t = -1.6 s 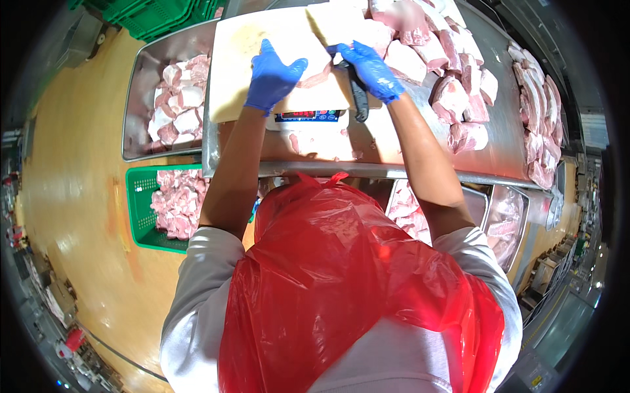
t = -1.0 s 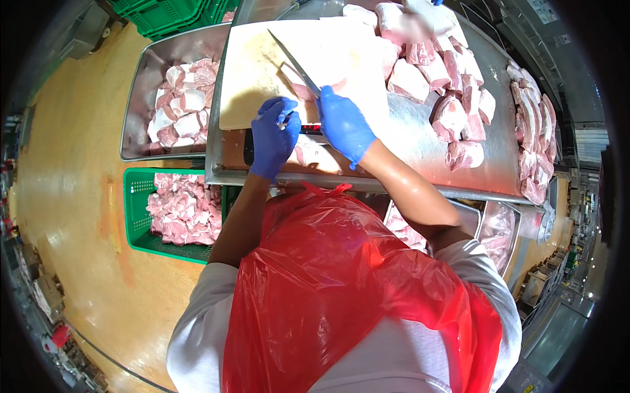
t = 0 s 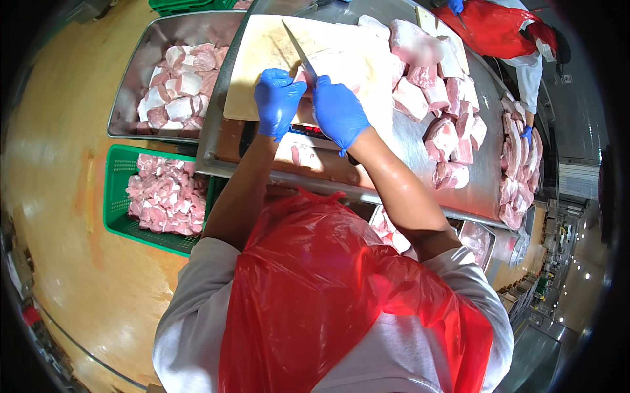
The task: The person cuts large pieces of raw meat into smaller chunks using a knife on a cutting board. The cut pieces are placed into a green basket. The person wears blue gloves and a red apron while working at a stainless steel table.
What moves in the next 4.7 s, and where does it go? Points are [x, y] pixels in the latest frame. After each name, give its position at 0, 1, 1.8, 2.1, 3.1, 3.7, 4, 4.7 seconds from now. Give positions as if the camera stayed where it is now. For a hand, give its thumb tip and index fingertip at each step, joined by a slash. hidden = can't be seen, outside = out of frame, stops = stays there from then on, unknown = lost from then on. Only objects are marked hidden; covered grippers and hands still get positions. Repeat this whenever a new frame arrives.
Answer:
black-handled knife: [309, 69] [394, 102] [397, 173] [420, 221] [434, 199] [371, 120] [300, 70] [322, 97]
broad fat-capped pork chunk: [409, 98] [409, 98] [409, 98] [407, 100] [365, 87] [323, 77] stops
left hand: [301, 86]/[293, 82] [243, 77]/[239, 62] [361, 55]/[360, 39] [390, 111]/[411, 88] [380, 90]/[379, 67] [291, 101]/[282, 77] [292, 91]/[287, 86] [294, 94]/[287, 95]
right hand: [318, 98]/[324, 93] [393, 88]/[382, 90] [394, 178]/[383, 169] [415, 226]/[408, 221] [429, 204]/[421, 198] [371, 140]/[373, 137] [305, 98]/[314, 89] [336, 127]/[339, 115]

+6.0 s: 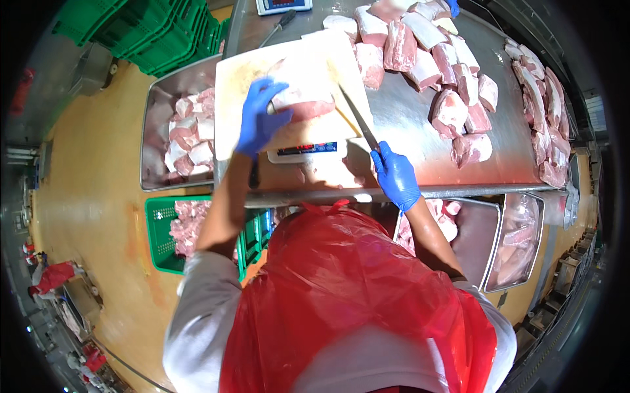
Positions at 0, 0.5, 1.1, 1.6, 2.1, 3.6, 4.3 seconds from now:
black-handled knife: [370, 140] [292, 99] [304, 102] [421, 129] [374, 90] [315, 110] [346, 142]
broad fat-capped pork chunk: [303, 90] [307, 77] [307, 79] [309, 82] [313, 83] [302, 85] [303, 86]
thin pork trimming: hidden hidden [292, 116] [225, 187] hidden hidden hidden
pink pork trimming: hidden hidden hidden hidden hidden [280, 109] [246, 138]
left hand: [289, 113]/[291, 88] [289, 114]/[284, 115] [290, 124]/[285, 115] [224, 196]/[220, 191] [323, 80]/[303, 46] [289, 111]/[279, 110] [242, 138]/[241, 139]
right hand: [372, 151]/[375, 148] [312, 115]/[316, 107] [328, 115]/[329, 106] [420, 136]/[421, 128] [376, 111]/[380, 112] [331, 135]/[336, 128] [361, 165]/[362, 153]

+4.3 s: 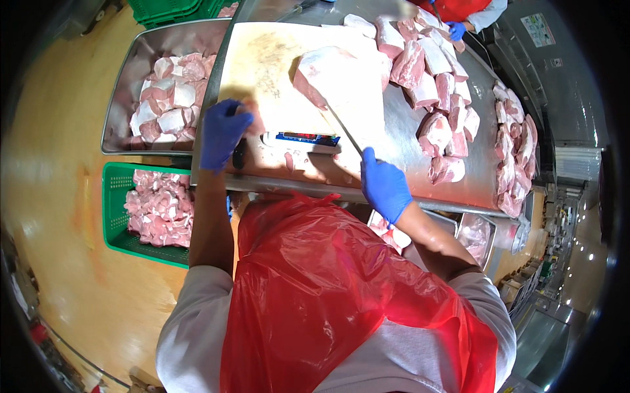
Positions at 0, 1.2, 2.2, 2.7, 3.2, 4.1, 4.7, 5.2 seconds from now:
black-handled knife: [354, 144] [315, 88] [334, 89] [333, 120] [353, 145] [408, 103] [382, 128] [354, 102]
broad fat-capped pork chunk: [329, 78] [326, 73] [333, 74] [345, 83] [345, 83] [345, 83] [345, 83] [319, 87]
left hand: [247, 114]/[244, 115] [310, 113]/[304, 98] [309, 92]/[299, 86] [288, 102]/[281, 96] [278, 100]/[270, 100] [194, 98]/[184, 80] [264, 56]/[261, 37] [277, 96]/[274, 82]
right hand: [364, 169]/[368, 158] [331, 123]/[337, 113] [342, 118]/[351, 113] [344, 147]/[349, 139] [363, 166]/[367, 157] [401, 105]/[396, 111] [377, 126]/[367, 123] [349, 95]/[341, 96]

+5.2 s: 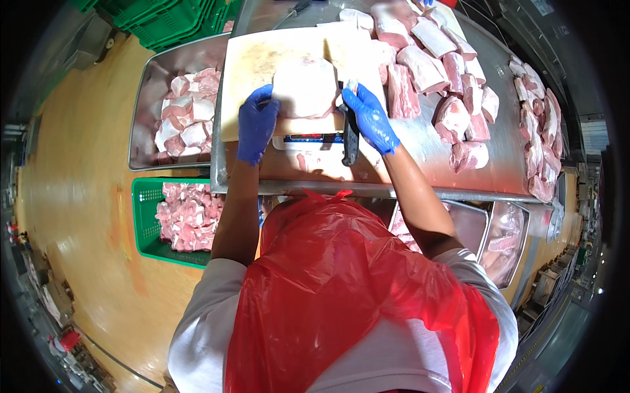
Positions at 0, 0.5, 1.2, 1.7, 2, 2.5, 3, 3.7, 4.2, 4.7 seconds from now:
black-handled knife: [351, 96] [340, 119] [312, 103] [364, 69] [342, 80] [317, 91] [334, 81] [309, 89] [398, 87] [354, 78]
broad fat-capped pork chunk: [305, 88] [290, 81] [292, 78] [295, 74] [300, 67] [307, 64] [310, 60] [306, 64] [306, 64] [312, 71]
left hand: [277, 103]/[273, 89] [261, 73]/[256, 57] [259, 139]/[259, 129] [290, 93]/[276, 74] [277, 73]/[280, 56] [253, 114]/[252, 104] [298, 82]/[294, 81] [274, 96]/[276, 98] [200, 142]/[192, 124] [292, 61]/[295, 53]
right hand: [344, 91]/[338, 92] [336, 111]/[329, 116] [329, 109]/[329, 102] [370, 93]/[375, 90] [351, 100]/[356, 96] [338, 110]/[339, 102] [352, 102]/[356, 97] [326, 103]/[331, 98] [396, 101]/[396, 105] [351, 72]/[348, 80]

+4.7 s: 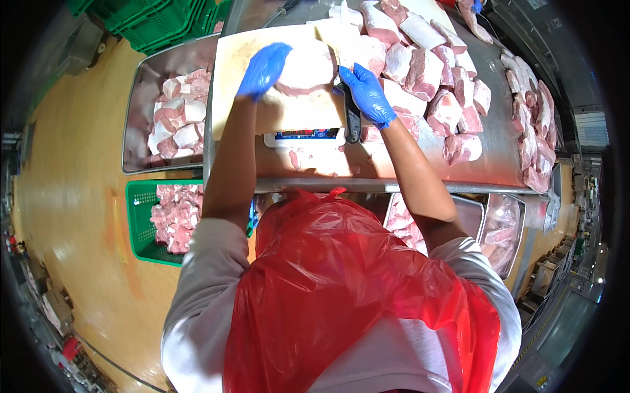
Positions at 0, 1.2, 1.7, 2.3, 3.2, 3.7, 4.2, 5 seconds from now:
black-handled knife: [348, 74] [357, 151] [287, 106] [387, 97] [341, 73] [377, 142] [442, 166] [422, 168]
broad fat-capped pork chunk: [305, 67] [300, 85] [300, 85] [300, 85] [301, 83] [216, 38] hidden hidden
long pink pork loin piece: [404, 128] [404, 128] [404, 128] [404, 128] [404, 128] [404, 128] [399, 133] [395, 155]
left hand: [286, 57]/[289, 50] [253, 126]/[249, 118] [279, 113]/[273, 114] [178, 174]/[165, 160] [274, 95]/[272, 83] [177, 73]/[180, 66] [395, 125]/[400, 107] [408, 154]/[407, 149]
right hand: [344, 68]/[341, 76] [369, 163]/[374, 159] [316, 128]/[314, 118] [382, 106]/[380, 115] [333, 72]/[325, 78] [366, 129]/[355, 124] [441, 159]/[432, 157] [428, 168]/[420, 166]

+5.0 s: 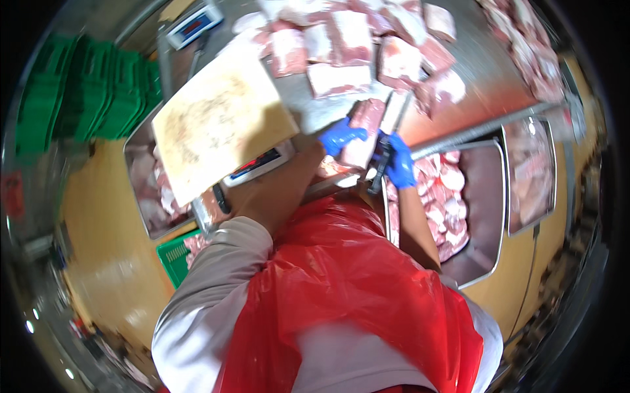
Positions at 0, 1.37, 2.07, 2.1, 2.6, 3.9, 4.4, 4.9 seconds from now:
black-handled knife: [387, 138] [226, 127] [261, 158] [249, 150] [238, 160] [266, 116] [219, 67] [190, 144]
long pink pork loin piece: [361, 133] [184, 149] [194, 147] [193, 148] [200, 142] [199, 137] [199, 137] [208, 130]
left hand: [363, 131]/[364, 124] [212, 165]/[190, 158] [188, 174]/[177, 169] [190, 170]/[179, 166] [195, 164]/[188, 169] [171, 159]/[167, 146] [239, 168]/[235, 161] [193, 159]/[197, 161]
right hand: [395, 135]/[385, 136] [231, 140]/[241, 138] [278, 182]/[279, 169] [265, 178]/[265, 164] [262, 174]/[260, 162] [262, 127]/[265, 130] [202, 68]/[213, 67] [207, 160]/[208, 151]

